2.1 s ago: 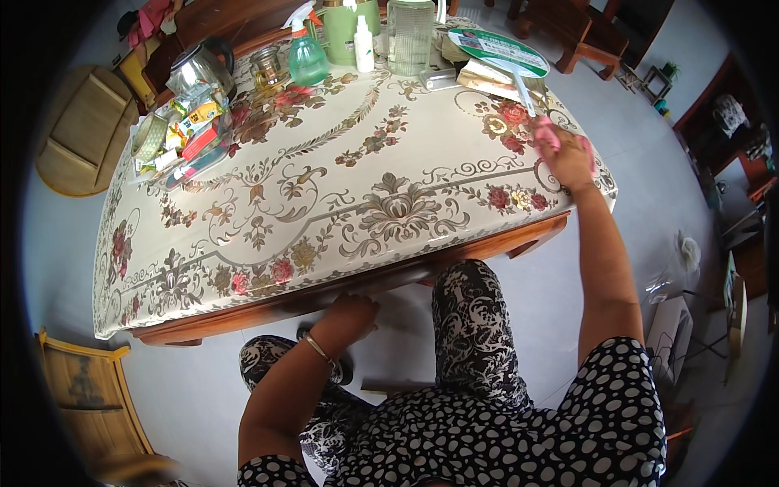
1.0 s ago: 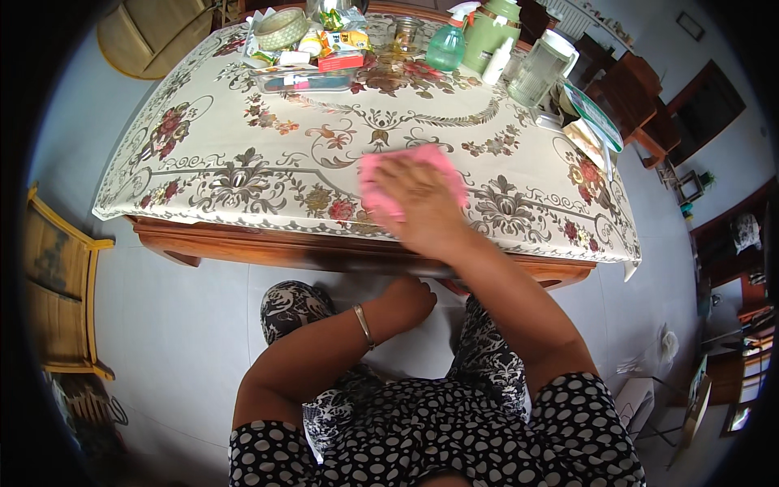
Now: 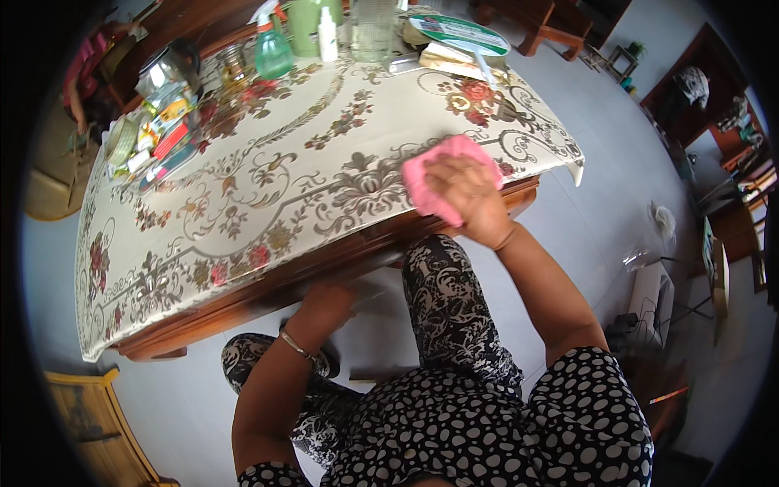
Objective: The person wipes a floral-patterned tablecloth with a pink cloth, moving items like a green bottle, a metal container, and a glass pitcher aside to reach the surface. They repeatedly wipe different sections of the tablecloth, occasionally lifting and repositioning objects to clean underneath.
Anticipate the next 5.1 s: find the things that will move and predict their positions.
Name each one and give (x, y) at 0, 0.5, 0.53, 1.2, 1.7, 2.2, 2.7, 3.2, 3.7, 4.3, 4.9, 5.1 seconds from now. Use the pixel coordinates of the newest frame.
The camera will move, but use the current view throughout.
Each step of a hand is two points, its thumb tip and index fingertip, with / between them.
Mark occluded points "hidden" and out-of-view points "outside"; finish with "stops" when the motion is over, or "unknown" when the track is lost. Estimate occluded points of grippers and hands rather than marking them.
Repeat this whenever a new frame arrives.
pink cloth: (452, 178) (567, 148) (569, 149) (406, 190) (197, 264) (233, 256) (531, 162) (568, 156) (402, 195) (178, 272) (307, 223) (440, 178)
left hand: (351, 319)/(351, 299) (352, 321)/(350, 305) (354, 320)/(351, 304) (364, 309)/(364, 305) (366, 291)/(367, 281) (354, 300)/(352, 288) (355, 324)/(354, 305) (358, 324)/(354, 309) (364, 314)/(366, 313) (370, 294)/(368, 284) (349, 316)/(344, 302) (352, 327)/(347, 312)
right hand: (449, 208)/(429, 180) (557, 162)/(557, 139) (558, 162)/(558, 140) (405, 210)/(379, 189) (203, 311)/(169, 270) (234, 286)/(206, 276) (523, 177)/(515, 154) (562, 164)/(558, 148) (400, 219)/(374, 202) (174, 299)/(160, 284) (305, 259)/(278, 247) (436, 208)/(416, 180)

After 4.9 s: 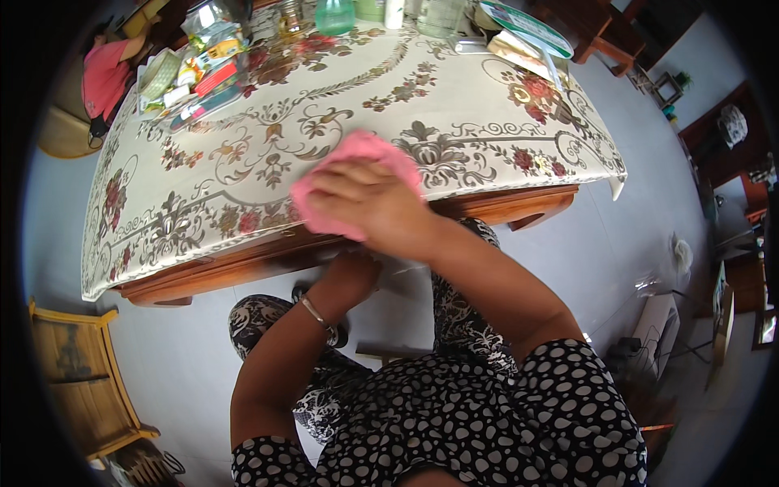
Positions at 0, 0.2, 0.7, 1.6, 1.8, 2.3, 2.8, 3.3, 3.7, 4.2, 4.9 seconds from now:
pink cloth: (357, 184) (496, 164) (614, 163) (335, 175) (245, 202) (368, 107) (584, 133) (535, 118) (318, 147) (389, 92) (601, 148)
left hand: (373, 288)/(369, 273) (374, 300)/(371, 283) (379, 303)/(378, 287) (387, 294)/(389, 280) (406, 267)/(410, 241) (379, 289)/(376, 271) (379, 298)/(377, 281) (391, 309)/(390, 293) (382, 299)/(383, 282) (382, 292)/(378, 275) (379, 296)/(376, 282)
right hand: (347, 221)/(321, 203) (486, 194)/(474, 162) (601, 177)/(604, 148) (314, 224)/(292, 181) (228, 251)/(211, 214) (332, 132)/(333, 103) (567, 121)/(576, 110) (506, 118)/(518, 98) (284, 188)/(279, 149) (354, 108)/(358, 83) (582, 133)/(596, 127)

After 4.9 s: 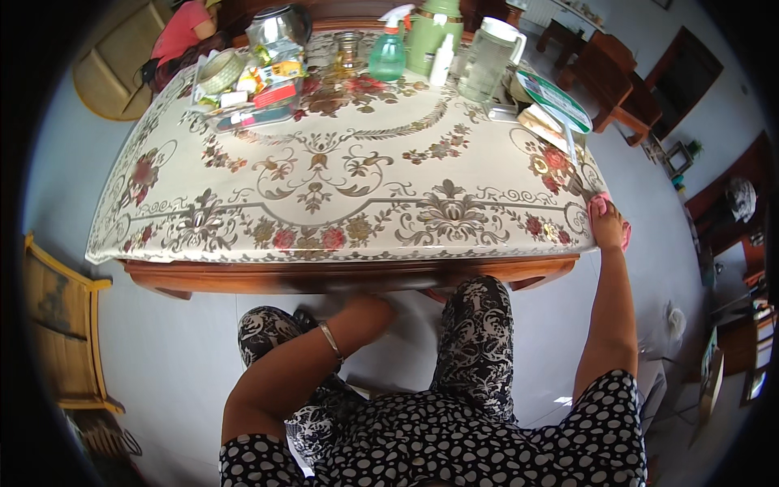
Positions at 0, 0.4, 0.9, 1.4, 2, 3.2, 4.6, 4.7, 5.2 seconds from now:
pink cloth: (607, 218) (537, 181) (255, 207) (387, 182) (606, 218) (347, 138) (468, 128) (448, 120) (265, 182)
left hand: (383, 332)/(382, 318) (396, 329)/(395, 330) (408, 298)/(416, 275) (384, 316)/(383, 302) (382, 332)/(383, 316) (386, 315)/(383, 314) (393, 330)/(390, 328) (394, 328)/(393, 326) (397, 305)/(399, 297)
right hand: (591, 203)/(606, 198) (511, 178)/(526, 159) (227, 245)/(227, 208) (353, 203)/(354, 171) (588, 202)/(604, 196) (312, 152)/(319, 125) (438, 123)/(454, 109) (417, 118)/(433, 103) (239, 215)/(234, 181)

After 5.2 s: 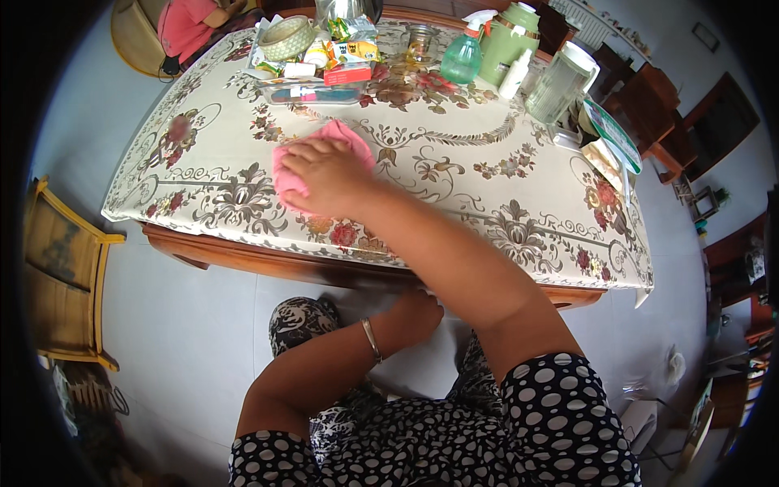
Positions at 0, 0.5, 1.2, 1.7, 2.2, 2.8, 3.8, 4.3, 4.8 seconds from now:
pink cloth: (323, 164) (543, 180) (623, 253) (557, 223) stops
clear plastic box of packets and small items: (313, 68) (313, 68) (313, 68) (313, 68) (318, 67) (318, 66) (214, 98) (214, 87) (216, 91)
left hand: (431, 312)/(434, 303) (417, 313)/(428, 296) (463, 328)/(474, 314) (249, 83)/(250, 96) (267, 76)/(272, 83) (276, 78)/(280, 83) (180, 125)/(186, 126) (193, 115)/(199, 112) (312, 152)/(321, 155)
right hand: (288, 196)/(286, 157) (516, 176)/(528, 155) (610, 247)/(621, 234) (536, 232)/(545, 204) (540, 233)/(548, 203) (539, 233)/(547, 205) (540, 233)/(548, 205) (539, 233)/(548, 205) (533, 227)/(544, 203)

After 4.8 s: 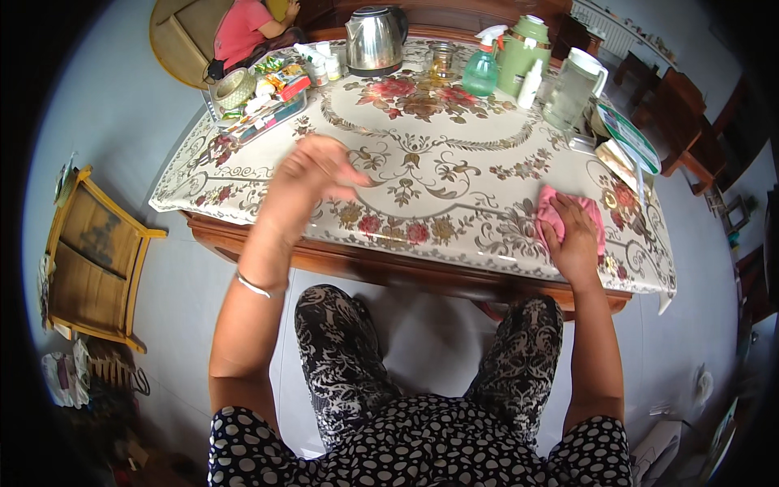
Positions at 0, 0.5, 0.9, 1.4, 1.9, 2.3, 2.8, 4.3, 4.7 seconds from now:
pink cloth: (570, 222) (525, 213) (430, 142) (432, 113) (429, 196) (425, 159) (430, 132) (405, 154) (413, 176)
left hand: (338, 151)/(345, 154) (444, 360)/(450, 343) (435, 351)/(432, 341) (423, 330)/(421, 328) (431, 334)/(427, 334) (435, 341)/(432, 341) (426, 320)/(420, 323) (437, 316)/(435, 316) (433, 338)/(429, 338)
right hand: (545, 225)/(554, 201) (490, 222)/(502, 194) (403, 150)/(406, 129) (402, 116)/(413, 97) (410, 222)/(407, 187) (400, 170)/(405, 144) (399, 137)/(410, 115) (383, 174)/(381, 145) (392, 189)/(386, 158)

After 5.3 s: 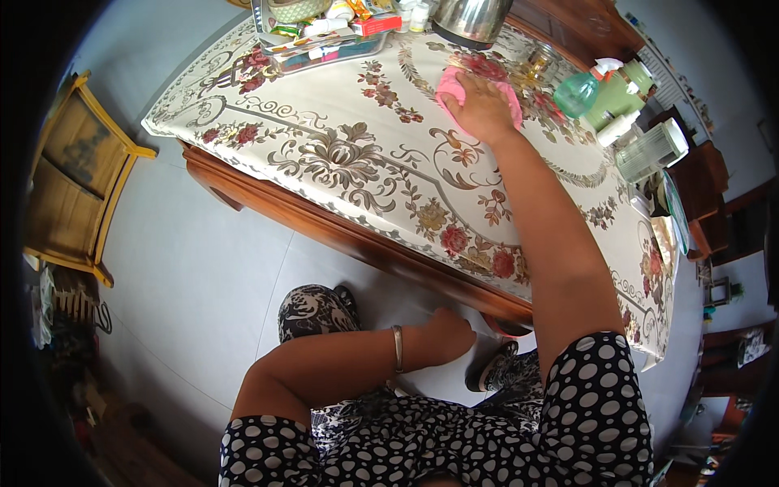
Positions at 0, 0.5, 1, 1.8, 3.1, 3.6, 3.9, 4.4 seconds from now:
pink cloth: (478, 101) (569, 193) (648, 301) (417, 108) (628, 258) (597, 163) (593, 159) (553, 120)
left hand: (455, 342)/(451, 340) (453, 326)/(448, 325) (451, 344)/(447, 344) (460, 332)/(458, 330) (450, 353)/(449, 350) (450, 359)/(451, 355) stops
right hand: (442, 95)/(464, 74) (541, 187)/(557, 162) (639, 281)/(650, 279) (372, 115)/(389, 91) (611, 244)/(627, 232) (577, 143)/(591, 141) (572, 139)/(586, 135) (528, 104)/(544, 99)

